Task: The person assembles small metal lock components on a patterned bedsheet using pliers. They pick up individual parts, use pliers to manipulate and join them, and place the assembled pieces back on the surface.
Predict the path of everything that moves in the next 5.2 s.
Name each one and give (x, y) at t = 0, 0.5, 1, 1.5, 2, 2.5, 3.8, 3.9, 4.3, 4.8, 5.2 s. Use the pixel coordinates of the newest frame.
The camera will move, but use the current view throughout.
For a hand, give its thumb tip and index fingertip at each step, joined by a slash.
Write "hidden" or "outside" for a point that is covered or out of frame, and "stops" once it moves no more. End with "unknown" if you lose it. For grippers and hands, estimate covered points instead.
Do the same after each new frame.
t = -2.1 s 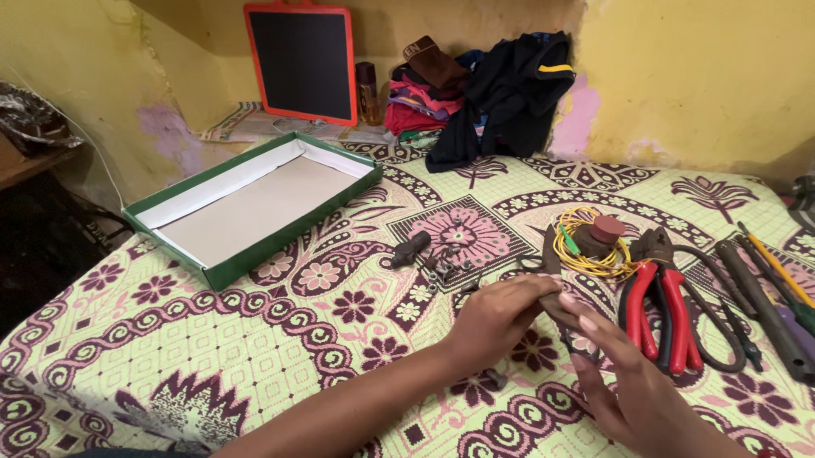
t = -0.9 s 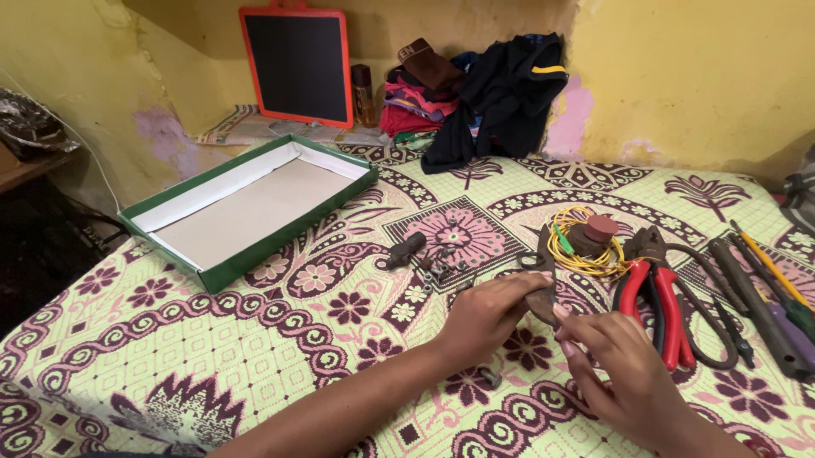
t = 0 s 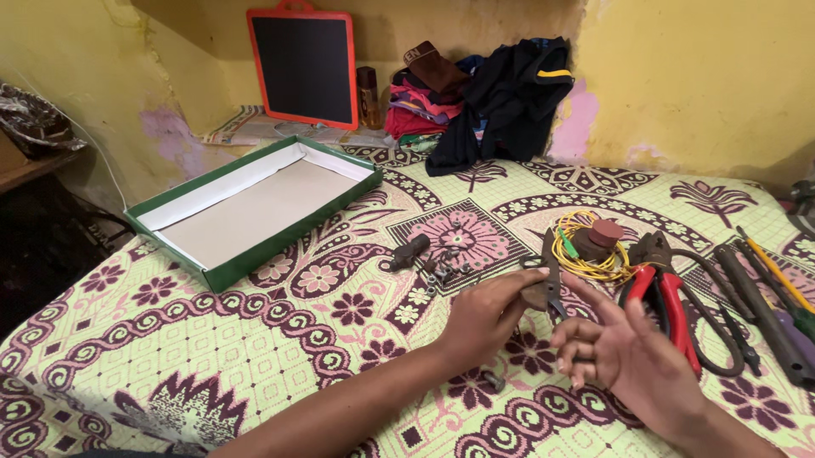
rusty scissor half with thin loop handle: (535, 295) (541, 302) (549, 314) (577, 290) (593, 278) (607, 274) (590, 279) (591, 279) (591, 279) (587, 279) (590, 287)
left hand: (527, 299)/(544, 271) (530, 303)/(548, 278) (542, 314)/(554, 287) (534, 304)/(526, 257) (535, 308)/(522, 258) (492, 273)/(499, 269) (482, 291)/(481, 286) (483, 287)/(483, 285) (487, 281)/(487, 278) (484, 291)/(485, 284) (488, 294)/(486, 288)
right hand: (638, 299)/(560, 283) (623, 309)/(569, 312) (583, 381)/(575, 350) (640, 322)/(648, 314) (685, 299)/(678, 294) (734, 256)/(722, 263) (684, 260)/(671, 245) (688, 260)/(672, 247) (638, 284)/(667, 239) (640, 287)/(637, 249) (633, 290)/(612, 272)

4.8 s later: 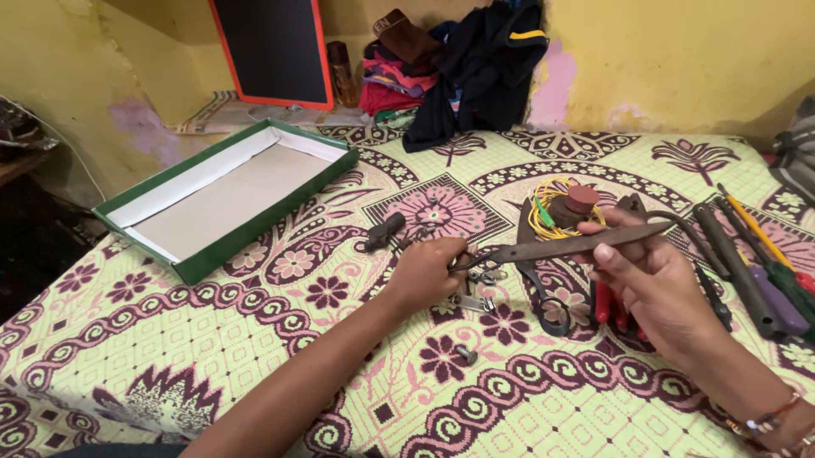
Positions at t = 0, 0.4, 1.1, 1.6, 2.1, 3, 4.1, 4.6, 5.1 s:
rusty scissor half with thin loop handle: (555, 248) (557, 256) (571, 253) (577, 246) (588, 242) (563, 205) (518, 257) stops
left hand: (458, 266)/(459, 259) (462, 268)/(459, 263) (480, 276)/(484, 247) (510, 289)/(485, 296) (500, 269)/(497, 288) (480, 231)/(478, 260) (517, 306)/(515, 272) (515, 310)/(515, 276) (515, 299)/(511, 261)
right hand: (607, 252)/(604, 215) (599, 256)/(580, 240) (597, 259)/(597, 237) (628, 249)/(617, 217) (648, 223)/(641, 227) (586, 184)/(578, 175) (548, 243)/(549, 204) (536, 362)/(523, 328) (524, 356)/(527, 342)

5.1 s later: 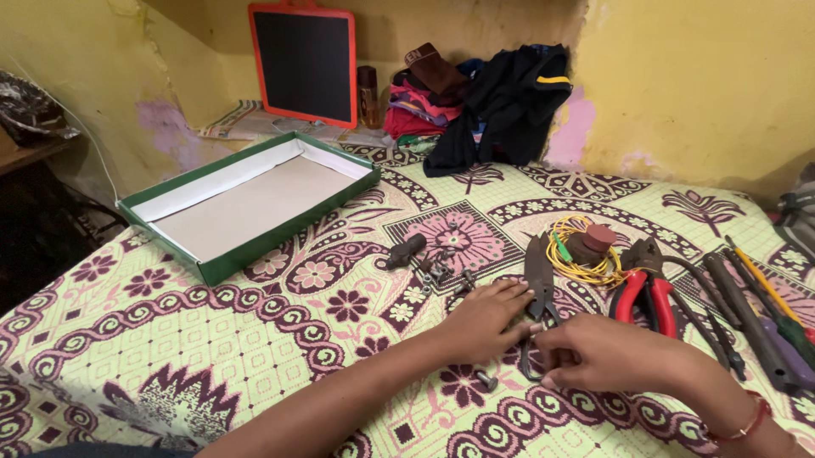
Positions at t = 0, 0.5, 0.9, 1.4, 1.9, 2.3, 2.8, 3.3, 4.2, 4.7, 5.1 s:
left hand: (535, 327)/(531, 289) (528, 323)/(529, 293) (526, 318)/(527, 291) (518, 285)/(526, 264) (532, 305)/(530, 288) (533, 323)/(532, 287) (511, 320)/(527, 288) (512, 321)/(526, 288) (516, 319)/(514, 297) (514, 326)/(514, 297) (508, 328)/(516, 292)
right hand: (549, 385)/(551, 371) (544, 372)/(552, 350) (534, 369)/(553, 344) (531, 301)/(520, 318) (545, 320)/(524, 318) (537, 348)/(532, 344) (533, 360)/(540, 331) (536, 360)/(547, 344) (548, 356)/(568, 347) (558, 364)/(576, 341) (562, 303)/(592, 308)

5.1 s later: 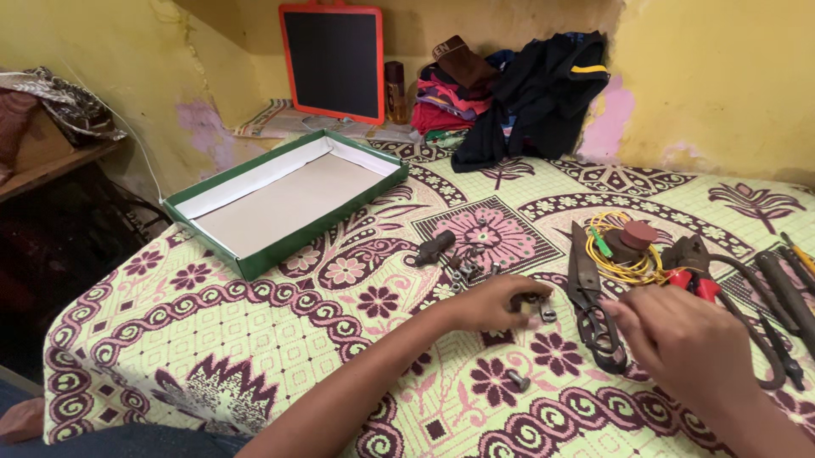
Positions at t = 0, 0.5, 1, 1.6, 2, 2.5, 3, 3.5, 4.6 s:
black metal lock piece: (434, 247) (434, 247) (449, 242) (443, 242) (447, 241) (442, 236) (503, 233) (563, 339) (601, 359)
left hand: (541, 329)/(550, 292) (508, 295)/(530, 279) (442, 238)/(434, 240) (429, 268)/(430, 253) (433, 259)/(436, 249) (422, 248)/(424, 243) (473, 242)/(470, 236) (523, 344)/(520, 329) (582, 383)/(592, 315)
right hand: (602, 306)/(634, 312) (545, 407)/(531, 376) (534, 280)/(522, 261) (470, 257)/(458, 231) (445, 249)/(431, 231) (454, 244)/(453, 224) (517, 252)/(532, 226) (578, 359)/(589, 331) (633, 362)/(615, 353)

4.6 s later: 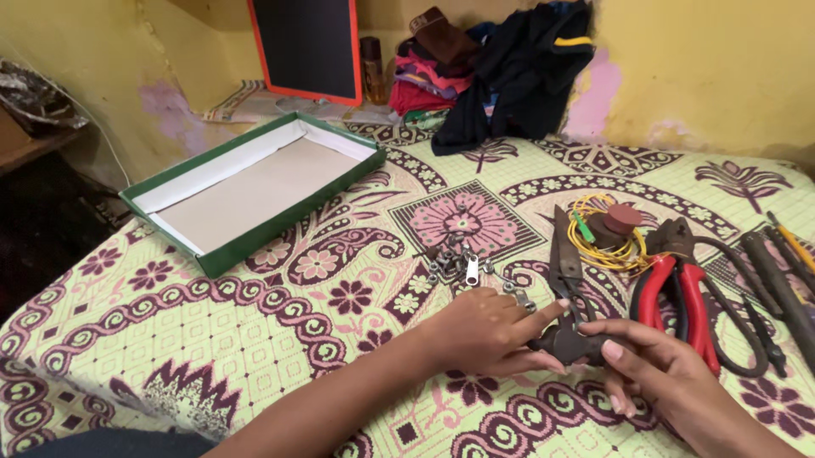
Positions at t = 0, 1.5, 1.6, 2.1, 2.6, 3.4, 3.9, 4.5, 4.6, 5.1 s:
black metal lock piece: (576, 345) (581, 326) (583, 326) (586, 327) (590, 330) (590, 332) (589, 341) (589, 325) (586, 324) (573, 330)
left hand: (555, 372)/(566, 301) (553, 356)/(543, 315) (554, 356)/(548, 311) (541, 344)/(550, 306) (554, 343)/(548, 305) (560, 359)/(566, 309) (554, 364)/(552, 329) (547, 339)/(547, 302) (545, 337)/(546, 298) (536, 344)/(515, 322)
right hand: (609, 346)/(592, 336) (624, 336)/(605, 322) (628, 337)/(608, 324) (631, 336)/(611, 322) (617, 348)/(606, 324) (618, 341)/(601, 325) (609, 347)/(594, 324) (608, 359)/(593, 307) (604, 359)/(591, 301) (596, 359)/(585, 316)

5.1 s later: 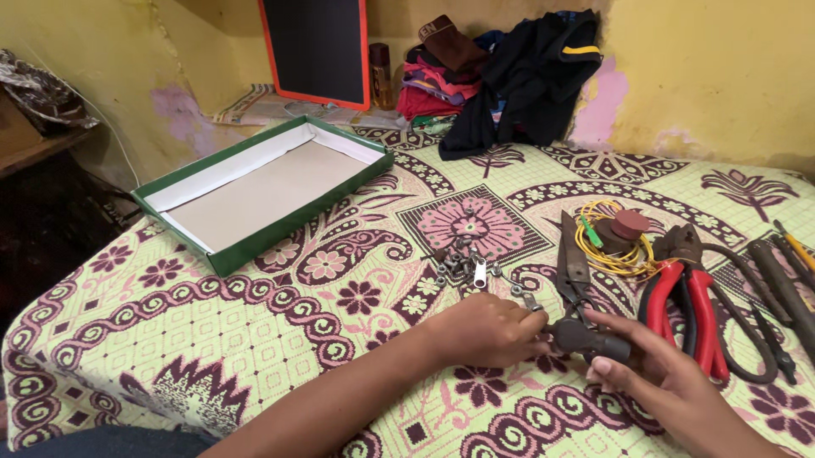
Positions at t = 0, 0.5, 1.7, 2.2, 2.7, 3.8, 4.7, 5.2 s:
black metal lock piece: (583, 338) (593, 342) (595, 340) (590, 339) (594, 346) (615, 340) (602, 344) (604, 355)
left hand: (546, 351)/(525, 330) (551, 361)/(528, 339) (561, 363)/(531, 339) (560, 365)/(526, 340) (571, 388)/(530, 351) (565, 347)/(585, 314) (567, 357)/(567, 326) (550, 386)/(566, 340)
right hand: (606, 368)/(594, 325) (612, 355)/(596, 332) (614, 350)/(594, 331) (614, 354)/(591, 327) (632, 354)/(604, 336) (661, 327)/(610, 340) (639, 344)/(611, 364) (654, 338)/(625, 392)

